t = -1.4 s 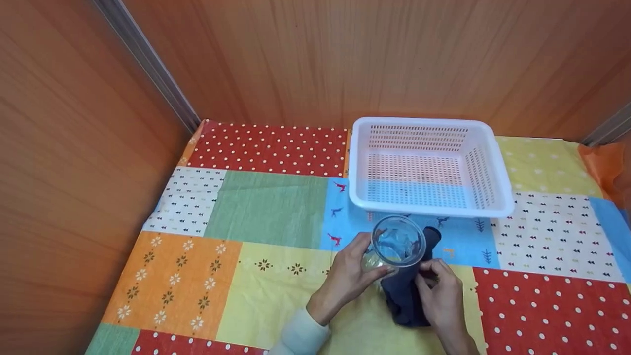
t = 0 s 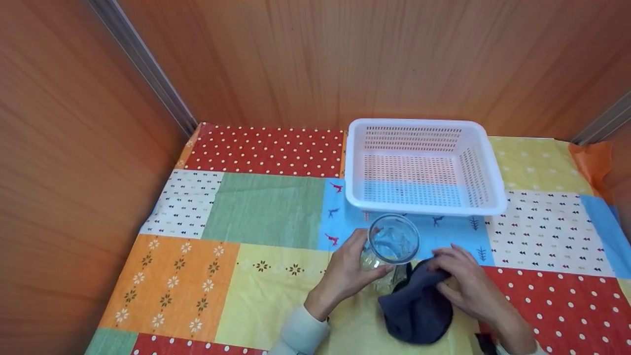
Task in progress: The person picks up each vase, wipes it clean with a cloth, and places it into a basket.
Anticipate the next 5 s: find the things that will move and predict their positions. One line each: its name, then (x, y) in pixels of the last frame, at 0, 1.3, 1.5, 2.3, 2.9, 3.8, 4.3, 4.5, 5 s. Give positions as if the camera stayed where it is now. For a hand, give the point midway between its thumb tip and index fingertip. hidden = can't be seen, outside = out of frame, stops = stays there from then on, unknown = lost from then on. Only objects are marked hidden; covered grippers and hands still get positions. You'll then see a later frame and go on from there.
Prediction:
clear glass vase: (387, 252) (387, 252) (388, 252) (376, 246) (346, 212) (367, 157) (391, 158) (397, 159) (398, 165)
dark navy cloth: (416, 306) (418, 321) stops
left hand: (382, 248) (388, 244) (388, 244) (377, 241) (348, 207) (366, 153) (395, 153) (403, 158) (410, 164)
right hand: (428, 279) (429, 291) (439, 265) (452, 213) stops

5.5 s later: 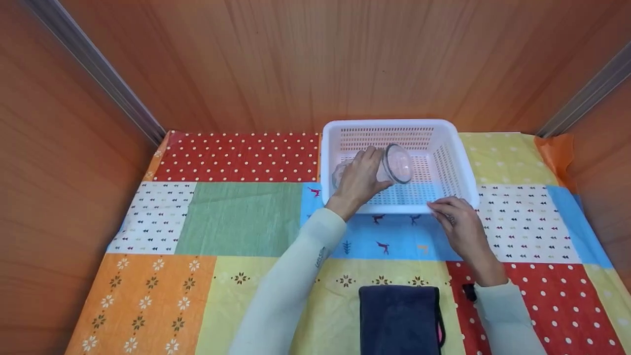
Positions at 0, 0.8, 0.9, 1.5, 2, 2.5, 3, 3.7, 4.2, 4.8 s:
clear glass vase: (373, 170) (379, 169) (381, 171) (385, 173) (388, 174) (388, 176) (384, 178) (384, 178) (384, 182) (385, 183)
left hand: (387, 167) (399, 166) (401, 166) (407, 168) (409, 170) (405, 172) (400, 174) (400, 173) (403, 175) (395, 168)

